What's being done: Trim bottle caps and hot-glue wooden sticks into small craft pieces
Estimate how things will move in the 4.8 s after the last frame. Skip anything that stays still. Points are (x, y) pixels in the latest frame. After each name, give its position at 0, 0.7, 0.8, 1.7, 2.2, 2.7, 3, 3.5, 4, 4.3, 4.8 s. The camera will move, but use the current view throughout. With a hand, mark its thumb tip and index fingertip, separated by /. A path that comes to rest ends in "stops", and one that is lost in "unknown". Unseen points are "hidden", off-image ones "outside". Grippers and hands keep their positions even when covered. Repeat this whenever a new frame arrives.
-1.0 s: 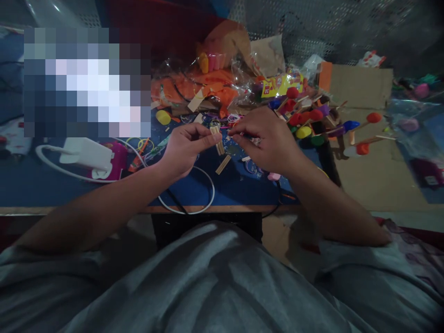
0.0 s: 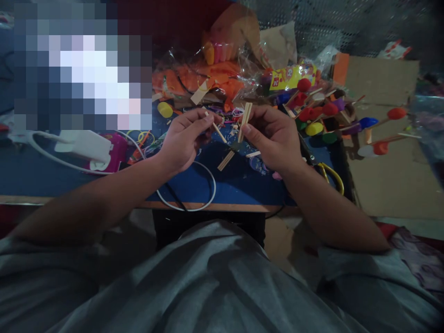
flat piece of joined wooden sticks: (245, 121) (235, 132) (237, 130) (244, 124) (248, 123) (241, 124) (229, 136) (229, 141) (212, 126) (208, 121) (205, 121)
thin wooden stick: (218, 130) (220, 134) (222, 134) (223, 130) (224, 131) (208, 131) (211, 130) (209, 131) (198, 121) (190, 118) (186, 116)
left hand: (220, 111)/(216, 124) (225, 114)/(220, 126) (225, 114)/(221, 124) (223, 117)/(223, 122) (215, 109)/(218, 121) (211, 113)/(213, 125) (233, 134)/(229, 132) (238, 146)/(229, 138) (214, 113)/(212, 121) (211, 107)/(201, 118) (210, 103)/(196, 117)
right hand: (239, 127)/(238, 122) (227, 151)/(217, 140) (225, 153)/(218, 140) (229, 143)/(228, 137) (230, 142)/(235, 143) (236, 140)/(231, 138) (228, 150)/(230, 136) (231, 147)/(233, 147) (224, 151)/(220, 147) (222, 154)/(221, 156) (256, 124)/(257, 121)

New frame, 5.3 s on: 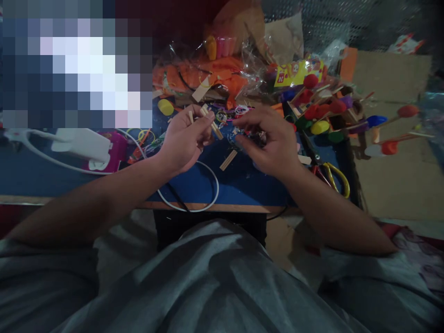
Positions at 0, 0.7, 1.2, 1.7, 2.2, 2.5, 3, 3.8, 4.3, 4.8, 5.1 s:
flat piece of joined wooden sticks: (213, 124) (221, 133) (223, 128) (226, 128) (228, 129) (228, 128) (235, 136) (235, 142) stops
thin wooden stick: (191, 118) (202, 124) (199, 124) (201, 130) (203, 131) (205, 131) (208, 136) (209, 139) (210, 141) (208, 138) (207, 138)
left hand: (222, 107)/(202, 123) (236, 118)/(213, 131) (236, 120)/(215, 128) (246, 137)/(229, 134) (249, 136)/(230, 137) (248, 135)/(229, 137) (245, 150)/(227, 149) (236, 155)/(226, 155) (238, 157)/(228, 156) (234, 154)/(224, 154) (233, 152)/(224, 154)
right hand: (236, 137)/(232, 124) (229, 150)/(223, 141) (235, 139)/(232, 137) (229, 143)/(236, 142) (227, 145)/(233, 143) (226, 144)/(232, 145) (230, 147)/(236, 136) (232, 143)/(236, 137) (237, 141)/(238, 141) (231, 138)/(240, 137) (233, 136)/(239, 136)

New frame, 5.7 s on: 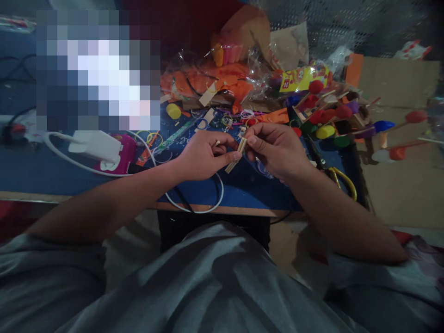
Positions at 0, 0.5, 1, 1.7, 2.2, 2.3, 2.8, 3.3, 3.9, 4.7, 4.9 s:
flat piece of joined wooden sticks: (241, 146) (242, 146) (243, 144) (244, 149) (239, 138) (240, 138) (239, 134) (242, 139) (243, 136) (245, 139) (253, 135)
thin wooden stick: (217, 143) (217, 144) (214, 141) (217, 146) (210, 136) (211, 136) (208, 135) (208, 139) (206, 138) (208, 140) (209, 141)
left hand: (239, 156)/(233, 156) (240, 158)/(232, 158) (244, 158)/(234, 156) (247, 162)/(236, 161) (252, 150)/(233, 149) (253, 150)/(234, 150) (251, 149)/(238, 148) (251, 149)/(240, 145) (249, 150)/(239, 143) (251, 155)/(240, 147) (251, 148)/(243, 144)
right hand: (244, 140)/(246, 144) (243, 144)/(243, 142) (245, 142)/(245, 140) (242, 146)/(249, 153) (255, 135)/(255, 148) (253, 135)/(251, 142) (236, 159)/(250, 146) (237, 154)/(247, 150) (236, 152)/(246, 144) (236, 156)/(247, 152) (246, 145)/(251, 149)

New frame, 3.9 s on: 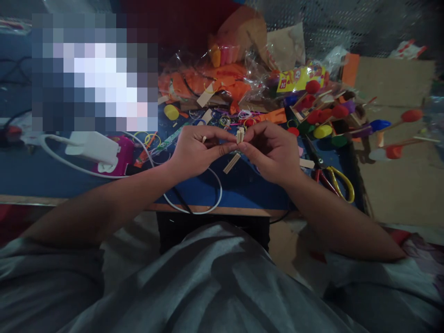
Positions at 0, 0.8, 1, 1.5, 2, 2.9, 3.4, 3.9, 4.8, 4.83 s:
flat piece of joined wooden sticks: (240, 137) (243, 140) (250, 136) (250, 133) (249, 120) (243, 131) (244, 128) (240, 125) (239, 131) (239, 131)
thin wooden stick: (204, 139) (205, 142) (207, 142) (211, 138) (214, 124) (207, 133) stops
left hand: (247, 151)/(236, 144) (248, 155)/(238, 147) (248, 149)/(241, 145) (253, 142)/(245, 137) (255, 132)/(243, 127) (249, 140)/(242, 131) (248, 137)/(240, 132) (245, 135)/(237, 131) (247, 141)/(235, 133) (247, 140)/(235, 133)
right hand: (234, 153)/(244, 144) (234, 157)/(244, 153) (243, 146)/(249, 149) (237, 153)/(248, 149) (238, 137)/(248, 129) (236, 144)/(243, 139) (243, 141)/(245, 141) (243, 142)/(244, 134) (239, 139)/(243, 141) (239, 140)/(243, 141)

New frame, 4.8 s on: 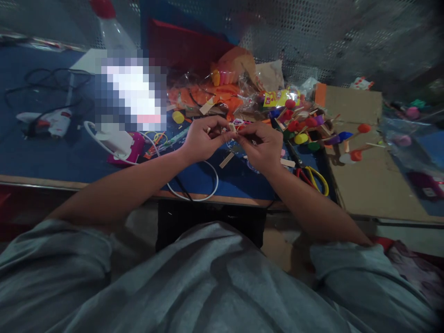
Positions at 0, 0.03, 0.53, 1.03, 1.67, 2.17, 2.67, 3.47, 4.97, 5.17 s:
right hand: (232, 135)/(236, 138) (232, 135)/(236, 138) (232, 134)/(234, 136) (235, 133)/(237, 132) (239, 130)/(240, 133) (232, 135)/(237, 134) (236, 133)/(239, 135) (230, 138)/(236, 137) (240, 137)/(244, 115) (234, 136)/(233, 132)

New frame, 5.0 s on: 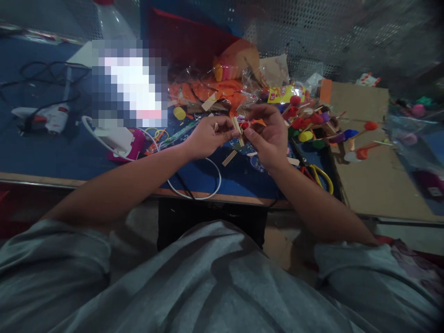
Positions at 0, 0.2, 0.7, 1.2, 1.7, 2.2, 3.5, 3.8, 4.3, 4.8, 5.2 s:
flat piece of joined wooden sticks: (237, 130) (235, 127) (240, 134) (238, 135) (238, 133) (234, 136) (237, 137) (236, 139) (235, 137) (232, 137) (231, 138)
left hand: (245, 137)/(233, 137) (245, 137)/(232, 135) (248, 142)/(232, 140) (248, 139)/(232, 141) (247, 139)/(233, 138) (235, 140)/(225, 138) (240, 144)/(229, 140) (240, 144)/(229, 142) (237, 141)/(227, 140) (234, 140)/(224, 138) (231, 141)/(224, 140)
right hand: (245, 133)/(249, 110) (239, 132)/(237, 128) (244, 127)/(243, 131) (251, 122)/(247, 123) (238, 133)/(238, 134) (236, 132)/(239, 136) (236, 135)/(242, 138) (237, 136)/(243, 140) (248, 127)/(247, 133) (234, 136)/(240, 138) (240, 128)/(243, 136)

